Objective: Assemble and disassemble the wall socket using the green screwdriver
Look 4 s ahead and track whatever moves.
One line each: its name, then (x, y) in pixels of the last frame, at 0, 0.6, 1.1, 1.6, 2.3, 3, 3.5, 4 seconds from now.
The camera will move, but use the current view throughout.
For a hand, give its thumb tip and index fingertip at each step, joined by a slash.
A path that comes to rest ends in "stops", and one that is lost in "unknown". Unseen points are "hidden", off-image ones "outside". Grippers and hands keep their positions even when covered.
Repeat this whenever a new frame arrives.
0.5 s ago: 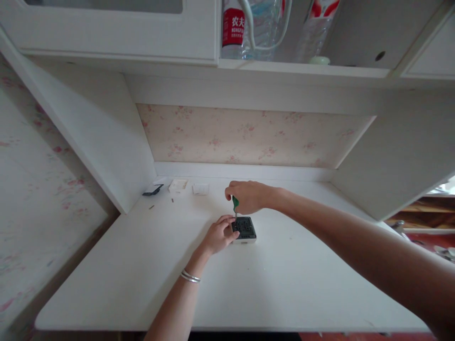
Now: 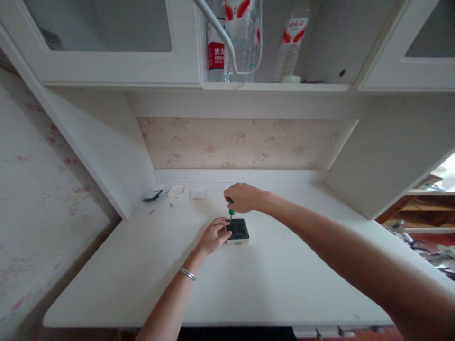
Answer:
green screwdriver: (231, 209) (287, 230) (293, 246) (286, 250) (285, 250) (284, 247) (286, 247) (280, 225)
left hand: (230, 232)/(231, 225) (232, 228)/(231, 233) (228, 227)/(231, 229) (228, 227)/(231, 226) (205, 209)/(204, 212) (189, 207)/(192, 207) (193, 205)/(193, 202) (240, 239)/(228, 215)
right hand: (231, 205)/(229, 201) (293, 223)/(292, 224) (305, 241)/(304, 243) (298, 245)/(297, 249) (298, 247)/(297, 249) (296, 245)/(295, 247) (299, 246)/(300, 245) (297, 210)/(292, 214)

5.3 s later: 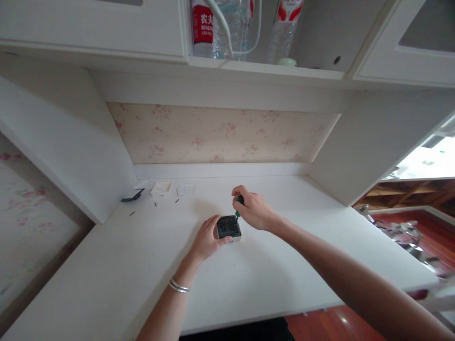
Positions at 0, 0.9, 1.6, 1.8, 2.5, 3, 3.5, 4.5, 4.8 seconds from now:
right hand: (236, 201)/(232, 195) (240, 184)/(244, 194) (234, 198)/(240, 203) (232, 194)/(241, 199) (234, 197)/(245, 197) (237, 205)/(243, 202) (245, 206)/(241, 198) (234, 201)/(236, 197) (236, 206)/(232, 198)

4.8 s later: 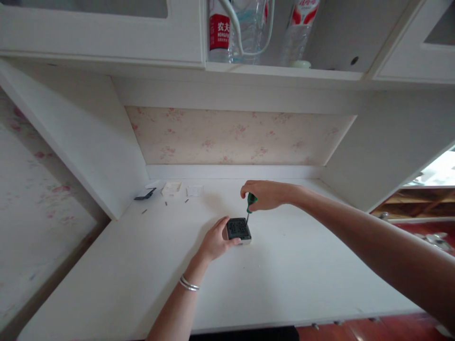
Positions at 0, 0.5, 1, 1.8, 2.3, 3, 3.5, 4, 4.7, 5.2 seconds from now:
green screwdriver: (250, 206) (249, 208) (249, 208) (247, 206) (249, 206) (250, 207) (248, 208) (250, 203) (270, 186) (252, 203)
black socket module: (238, 228) (238, 229) (238, 229) (239, 229) (239, 229) (239, 230) (240, 231) (239, 227) (232, 220) (219, 214)
left hand: (238, 240)/(230, 217) (239, 240)/(230, 217) (239, 240)/(232, 218) (239, 240)/(233, 218) (240, 243)/(233, 218) (240, 245)/(233, 219) (241, 246)/(235, 220) (242, 242)/(232, 215) (234, 233)/(224, 210) (221, 225)/(208, 205)
right hand: (248, 207)/(243, 199) (245, 201)/(245, 201) (243, 203)/(245, 197) (248, 206)/(241, 199) (245, 201)/(247, 196) (248, 202)/(245, 196) (247, 202)/(245, 199) (254, 198)/(248, 196) (280, 193)/(276, 190) (246, 211)/(248, 213)

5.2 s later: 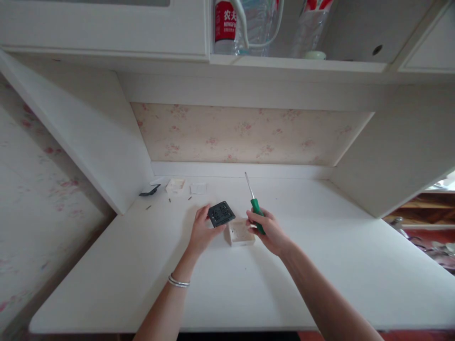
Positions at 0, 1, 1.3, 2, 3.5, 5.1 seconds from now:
green screwdriver: (255, 205) (241, 205) (235, 202) (227, 205) (218, 189) (211, 188)
black socket module: (221, 213) (221, 216) (221, 217) (223, 219) hidden (184, 201)
white socket back box: (241, 233) (241, 233) (241, 233) (241, 233) (241, 233) (208, 179)
right hand: (249, 212)/(251, 215) (229, 214)/(232, 212) (228, 214)/(227, 205) (230, 212)/(229, 210) (212, 197)/(213, 196) (206, 186)/(208, 185)

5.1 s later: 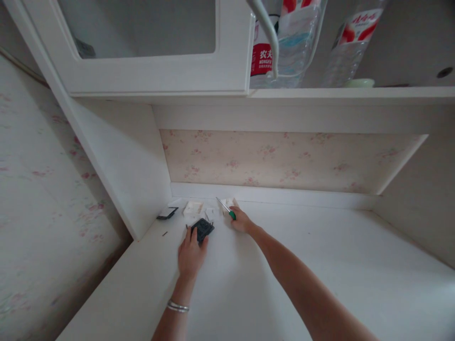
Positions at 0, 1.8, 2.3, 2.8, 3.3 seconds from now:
green screwdriver: (231, 214) hidden (160, 286) stops
right hand: (228, 214)/(228, 211) (337, 333)/(327, 338) (334, 333)/(326, 340) (291, 288)/(302, 315) (292, 281)/(308, 304)

